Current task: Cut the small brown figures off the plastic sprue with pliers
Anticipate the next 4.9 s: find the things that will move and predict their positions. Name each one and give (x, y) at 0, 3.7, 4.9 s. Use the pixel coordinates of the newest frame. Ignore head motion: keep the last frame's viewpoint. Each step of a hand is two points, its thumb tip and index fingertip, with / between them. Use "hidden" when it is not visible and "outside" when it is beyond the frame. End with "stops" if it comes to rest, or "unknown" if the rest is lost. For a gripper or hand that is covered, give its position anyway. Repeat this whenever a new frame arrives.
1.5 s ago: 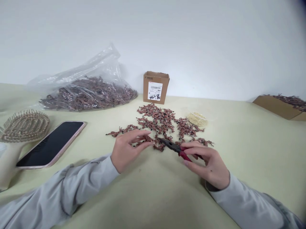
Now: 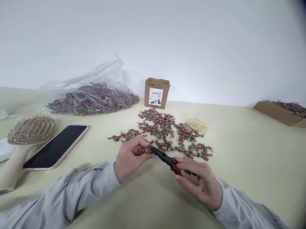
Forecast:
red-handled pliers: (169, 162) (150, 164) (153, 166)
small cardboard box with label: (157, 94) (157, 94) (108, 54)
clear plastic bag of brown pieces: (92, 94) hidden (83, 104)
right hand: (178, 178)/(174, 169) (161, 173)/(155, 171) (121, 26)/(131, 42)

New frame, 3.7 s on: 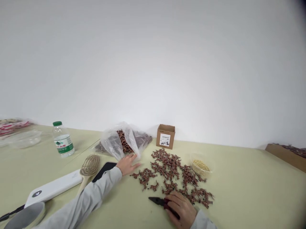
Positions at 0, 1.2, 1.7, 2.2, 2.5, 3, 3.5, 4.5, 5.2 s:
red-handled pliers: (163, 203) (168, 207) stops
small cardboard box with label: (165, 137) (141, 122) (115, 122) (142, 125) (157, 127) (171, 138) (175, 136) stops
small brown figure piece: hidden hidden hidden hidden hidden hidden hidden (140, 175) (143, 166)
right hand: (171, 210)/(166, 208) (151, 116)/(154, 120) (126, 126)/(125, 126) unknown

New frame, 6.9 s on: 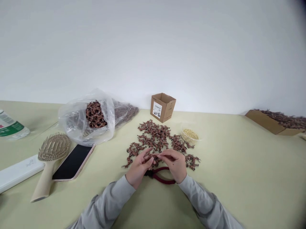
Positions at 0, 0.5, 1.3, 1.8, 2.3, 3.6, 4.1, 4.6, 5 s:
left hand: (155, 159)/(153, 147) (158, 163)/(156, 157) (158, 164)/(156, 159) stops

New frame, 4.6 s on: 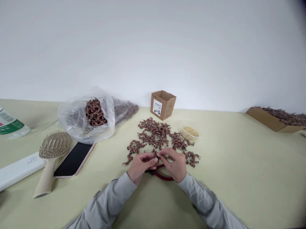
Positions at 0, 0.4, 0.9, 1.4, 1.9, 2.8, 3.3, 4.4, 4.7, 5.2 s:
small brown figure piece: (156, 157) (156, 157) (155, 156) (154, 155) (143, 149) (150, 153) stops
left hand: (158, 160)/(158, 157) (158, 160)/(158, 157) (157, 156)/(158, 160) (155, 156)/(155, 155) (147, 148)/(148, 152) (155, 155)/(152, 151) stops
right hand: (161, 155)/(159, 156) (161, 155)/(159, 156) (160, 157)/(158, 157) (161, 155)/(159, 152) (163, 151)/(161, 151) (191, 135)/(191, 133) (192, 131)/(193, 129) (179, 144)/(180, 148) (175, 146)/(175, 149) (171, 146)/(170, 145)

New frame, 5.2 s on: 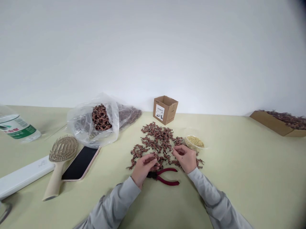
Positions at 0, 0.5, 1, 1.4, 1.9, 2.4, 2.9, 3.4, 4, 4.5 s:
small brown figure piece: (155, 158) (156, 159) (158, 159) (159, 158) (160, 158) (162, 160) stops
left hand: (158, 160)/(157, 156) (159, 160)/(157, 156) (160, 161)/(159, 157) (161, 161)/(160, 157) (161, 161)/(161, 157) (163, 164)/(163, 159) stops
right hand: (174, 150)/(174, 150) (171, 153)/(168, 153) (170, 153)/(167, 153) (170, 151)/(169, 152) (168, 155)/(168, 156) (167, 155)/(165, 157) (168, 156)/(164, 157) (167, 156)/(164, 157) stops

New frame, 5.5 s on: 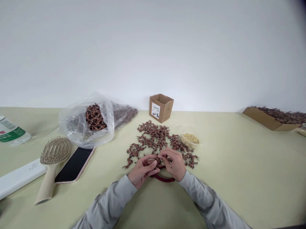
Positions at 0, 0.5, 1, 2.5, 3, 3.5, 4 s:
right hand: (161, 156)/(158, 159) (163, 153)/(159, 152) (160, 153)/(153, 153) (158, 155)/(150, 156) (159, 155)/(151, 156) (160, 153)/(154, 154) (162, 152)/(156, 153)

